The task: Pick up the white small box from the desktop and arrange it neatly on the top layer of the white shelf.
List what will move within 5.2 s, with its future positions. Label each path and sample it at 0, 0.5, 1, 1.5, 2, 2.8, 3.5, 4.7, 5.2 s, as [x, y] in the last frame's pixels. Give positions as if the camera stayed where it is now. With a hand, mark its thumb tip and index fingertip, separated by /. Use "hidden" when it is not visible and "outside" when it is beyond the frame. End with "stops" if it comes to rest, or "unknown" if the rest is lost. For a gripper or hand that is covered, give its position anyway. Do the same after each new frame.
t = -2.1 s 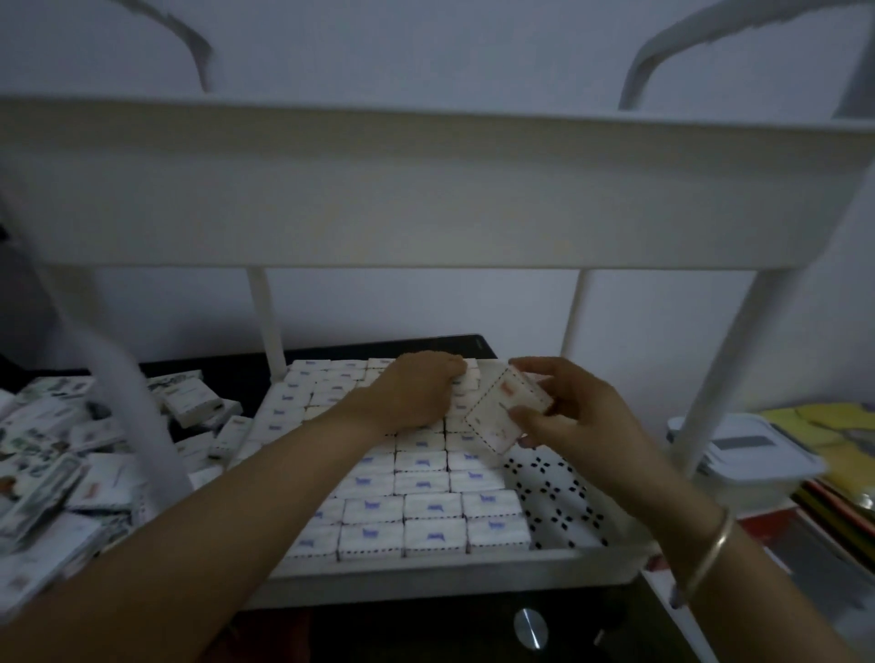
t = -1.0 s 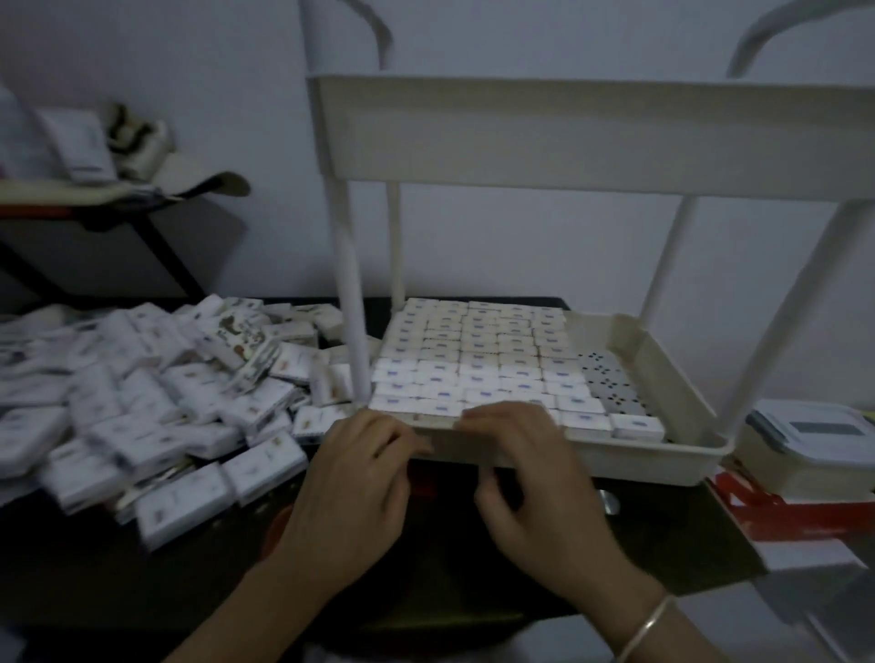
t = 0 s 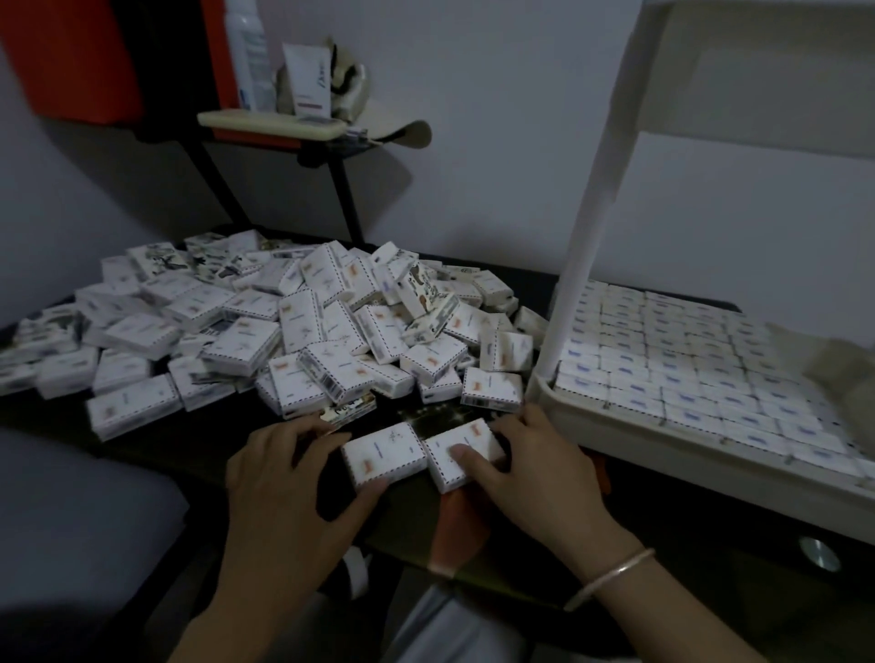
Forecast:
small white box: [384, 455] [451, 430] [772, 380] outside outside outside stops
small white box: [462, 454] [579, 433] outside outside outside [857, 430] stops
small white box: [336, 370] [336, 370] [336, 370] [336, 370] [336, 370] [336, 370] [356, 368] [611, 402] [756, 352]
small white box: [492, 388] [492, 388] [492, 388] [492, 388] [492, 388] [488, 405] [483, 420] [752, 414] outside
left hand: [377, 482]/[345, 445] [436, 460]/[440, 396] [726, 369]/[787, 327] outside [818, 438]/outside [522, 420]/[548, 424] [370, 407]/[377, 378] [569, 435]/[588, 401] [728, 353]/[723, 330]
right hand: [451, 440]/[480, 421] [571, 438]/[588, 393] outside outside outside/[852, 388] [628, 427]/[600, 397] [498, 421]/[500, 401] [697, 446]/[753, 363] outside

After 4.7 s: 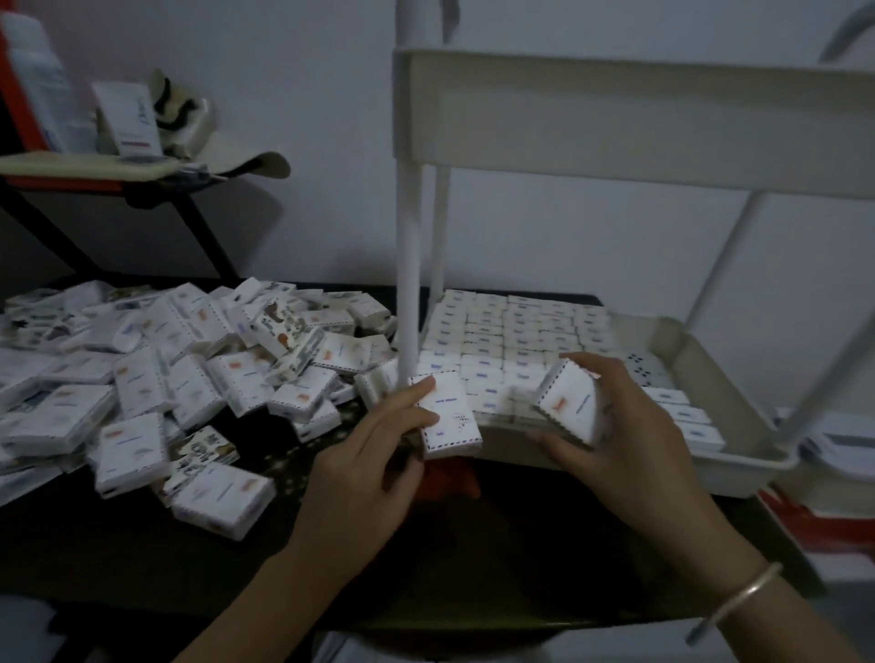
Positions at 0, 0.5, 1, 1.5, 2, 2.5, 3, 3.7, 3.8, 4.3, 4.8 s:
small white box: [446, 413] [579, 341] [607, 322] [661, 309] [684, 347] hidden hidden hidden hidden hidden hidden
small white box: [571, 401] [715, 335] [677, 342] [652, 384] hidden hidden hidden hidden hidden hidden hidden
small white box: [223, 499] [223, 499] [223, 499] [223, 499] [223, 499] [223, 499] [233, 498] [275, 515] [279, 513] [335, 489] [498, 402]
small white box: hidden hidden hidden hidden hidden hidden hidden [312, 411] [323, 409] [395, 409] [616, 382]
left hand: [423, 450]/[431, 414] [548, 348]/[542, 329] [573, 344]/[578, 302] [636, 314]/[636, 285] [662, 353]/[662, 330] [548, 372]/[573, 364] [211, 480]/[221, 443] [256, 546]/[265, 457] [269, 550]/[270, 454] [336, 510]/[336, 438] [511, 420]/[508, 346]
right hand: [528, 439]/[562, 355] [714, 309]/[694, 351] [694, 336]/[698, 318] [662, 365]/[652, 360] [688, 366]/[709, 334] [611, 374]/[622, 325] [346, 447]/[328, 384] [331, 443]/[312, 398] [344, 444]/[324, 396] [428, 440]/[400, 397] [611, 425]/[648, 343]

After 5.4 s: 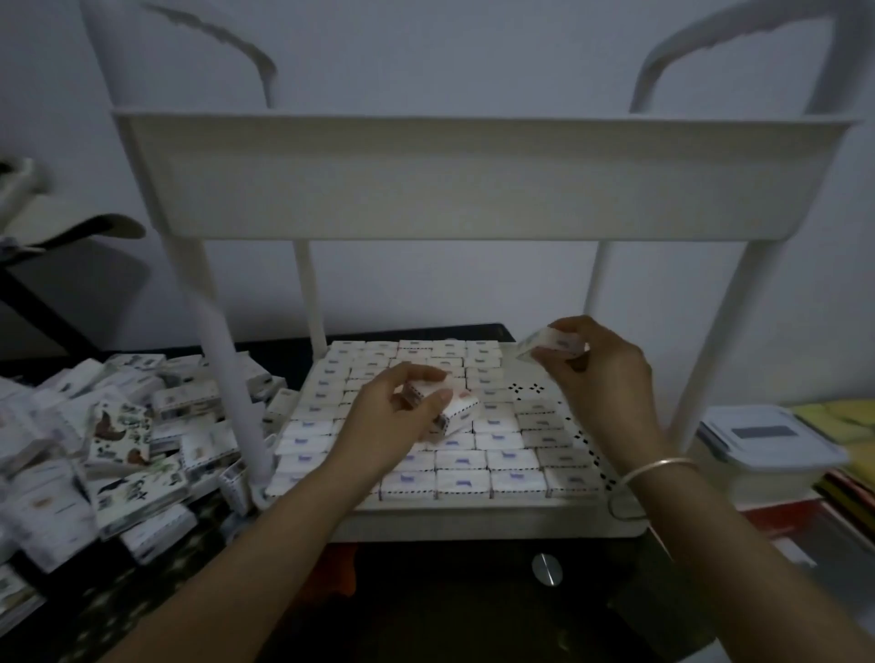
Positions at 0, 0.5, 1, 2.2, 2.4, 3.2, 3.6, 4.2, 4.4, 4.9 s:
small white box: [443, 403] [433, 395] [447, 380] [552, 363] [528, 377] hidden hidden hidden hidden hidden
small white box: [551, 344] [542, 389] [528, 395] hidden hidden hidden hidden hidden hidden hidden
small white box: [159, 532] [159, 532] [159, 532] [159, 532] [159, 532] [159, 532] [167, 529] [122, 636] [134, 636] [177, 609]
small white box: hidden hidden hidden hidden hidden hidden [224, 436] [190, 561] [205, 587] [281, 580]
left hand: [447, 392]/[449, 375] [425, 421]/[436, 368] [449, 400]/[450, 354] [526, 383]/[537, 342] [504, 380]/[518, 343] [135, 578]/[161, 526] [143, 598]/[137, 536] [134, 630]/[120, 569] [145, 630]/[141, 563] [193, 599]/[190, 550]
right hand: [540, 344]/[550, 330] [559, 388]/[546, 364] [549, 387]/[526, 390] [564, 362]/[567, 349] [545, 374]/[525, 367] [232, 573]/[197, 517] [243, 545]/[241, 506] [188, 510]/[185, 509] [203, 539]/[192, 513] [274, 572]/[266, 503]

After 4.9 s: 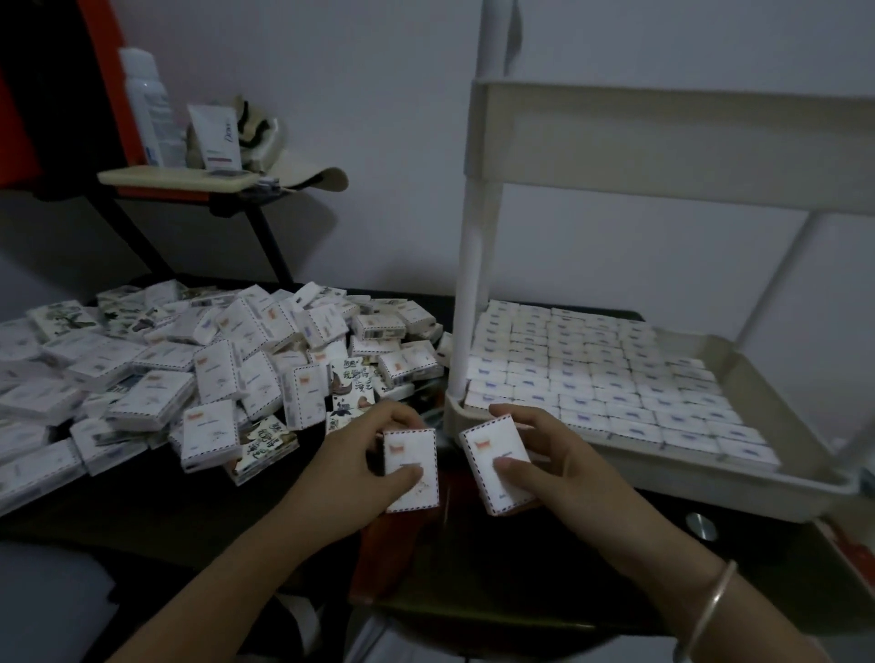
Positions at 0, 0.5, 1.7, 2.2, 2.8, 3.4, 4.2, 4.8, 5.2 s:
small white box: [410, 469] [582, 372] [673, 300] [680, 345] hidden hidden hidden hidden hidden
small white box: [499, 463] [702, 358] [669, 352] hidden hidden hidden hidden hidden hidden
small white box: [305, 395] [305, 395] [305, 395] [305, 395] [305, 395] [305, 395] [319, 372] [583, 342] [656, 292]
small white box: hidden hidden hidden hidden hidden [406, 312] [401, 365] [651, 339] [717, 355]
left hand: [421, 465]/[426, 428] [583, 355]/[597, 331] [667, 293]/[666, 266] [672, 333]/[681, 327] [475, 388]/[527, 383] [316, 409]/[282, 374] [322, 373]/[314, 340] [578, 341]/[571, 316] [653, 301]/[643, 281]
right hand: [495, 456]/[488, 405] [705, 340]/[711, 317] [685, 350]/[670, 353] [700, 347]/[716, 330] [572, 359]/[548, 364] [392, 362]/[390, 301] [364, 392]/[389, 334] [651, 329]/[642, 326] [753, 319]/[712, 333]

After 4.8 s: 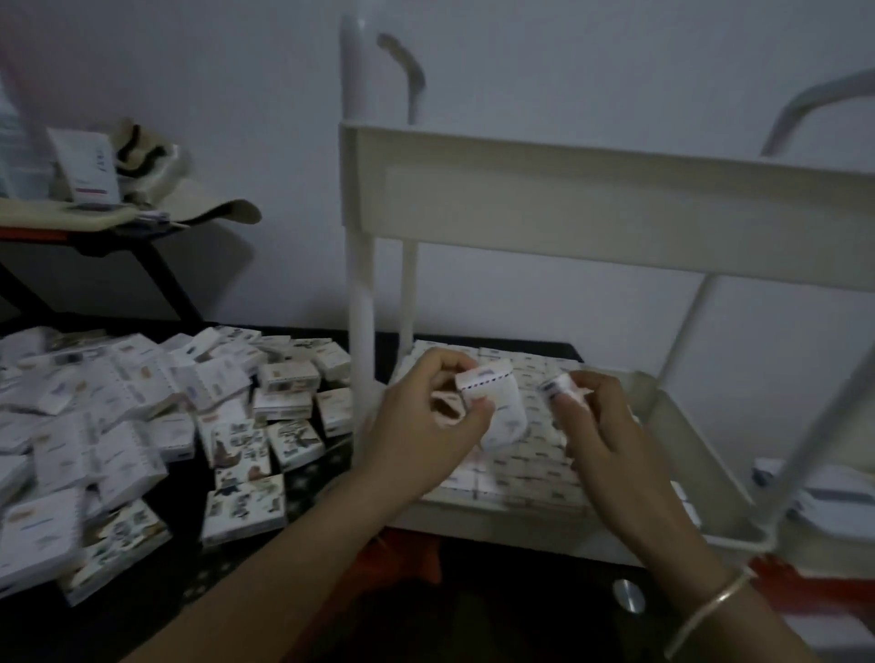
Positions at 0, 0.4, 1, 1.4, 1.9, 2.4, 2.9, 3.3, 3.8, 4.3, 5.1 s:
small white box: [494, 402] [578, 333] [598, 376] hidden hidden hidden hidden hidden hidden hidden hidden
small white box: [565, 396] [638, 401] [644, 338] [611, 353] [600, 374] hidden hidden hidden hidden hidden hidden
small white box: [38, 537] [38, 537] [38, 537] [38, 537] [38, 537] [38, 537] [38, 537] [41, 540] [48, 542] [265, 540] [648, 439]
small white box: [130, 462] [130, 462] [130, 462] [130, 462] [130, 462] [130, 462] [130, 462] [131, 455] [201, 466] [374, 488] [755, 499]
left hand: [490, 400]/[481, 374] [576, 341]/[565, 321] [596, 371]/[605, 362] [572, 363]/[607, 365] [556, 359]/[588, 356] [359, 462]/[401, 467] [27, 543]/[52, 502] [70, 546]/[85, 511] [101, 543]/[43, 493] [277, 515]/[269, 460] [627, 432]/[644, 389]
right hand: [562, 387]/[556, 381] [668, 364]/[632, 376] [662, 330]/[672, 321] [624, 343]/[617, 333] [626, 386]/[596, 367] [419, 428]/[428, 421] [201, 485]/[169, 453] [115, 469]/[146, 417] [196, 468]/[199, 415] [373, 484]/[390, 448] [743, 521]/[739, 478]

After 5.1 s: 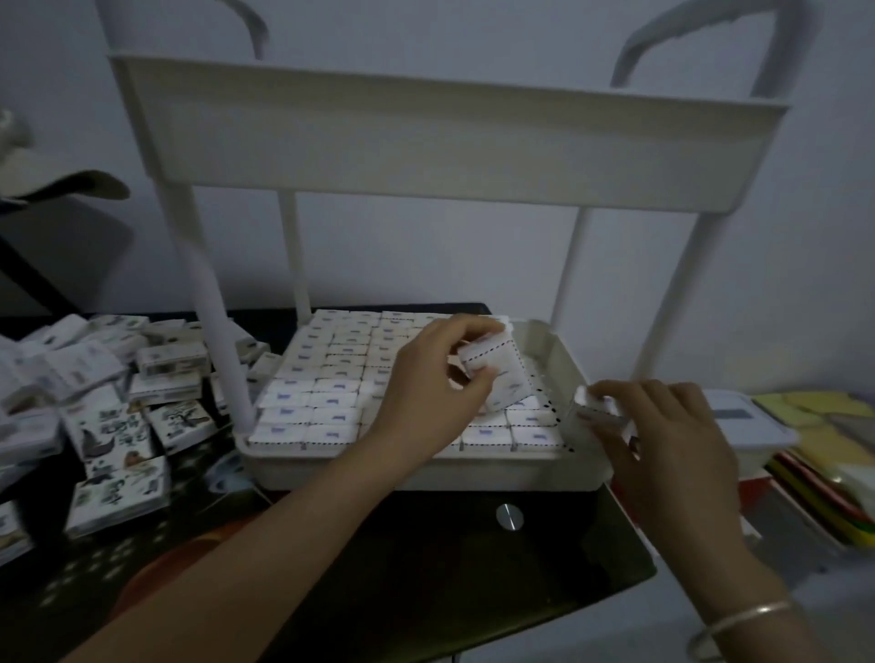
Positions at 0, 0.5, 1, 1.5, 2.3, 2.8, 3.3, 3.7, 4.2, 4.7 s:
small white box: [496, 369] [568, 376] [583, 419] [552, 425] hidden hidden hidden hidden hidden hidden
small white box: [604, 414] [588, 436] [582, 438] [582, 438] hidden hidden hidden hidden hidden hidden
small white box: outside outside outside outside outside outside [38, 471] [369, 443] [486, 349] [554, 350]
small white box: hidden hidden hidden hidden outside outside [169, 427] [505, 389] [574, 394] [561, 410]
left hand: [491, 369]/[502, 326] [574, 371]/[568, 340] [567, 411]/[582, 405] [271, 454]/[310, 448] outside outside [34, 466]/[32, 412] [361, 434]/[371, 392] [477, 360]/[483, 327] [550, 346]/[547, 312]
right hand: [599, 436]/[593, 398] [585, 449]/[581, 418] [605, 446]/[585, 390] [380, 443]/[354, 413] outside outside [183, 439]/[145, 391] [510, 414]/[514, 375] [571, 382]/[558, 368] [558, 404]/[546, 385]

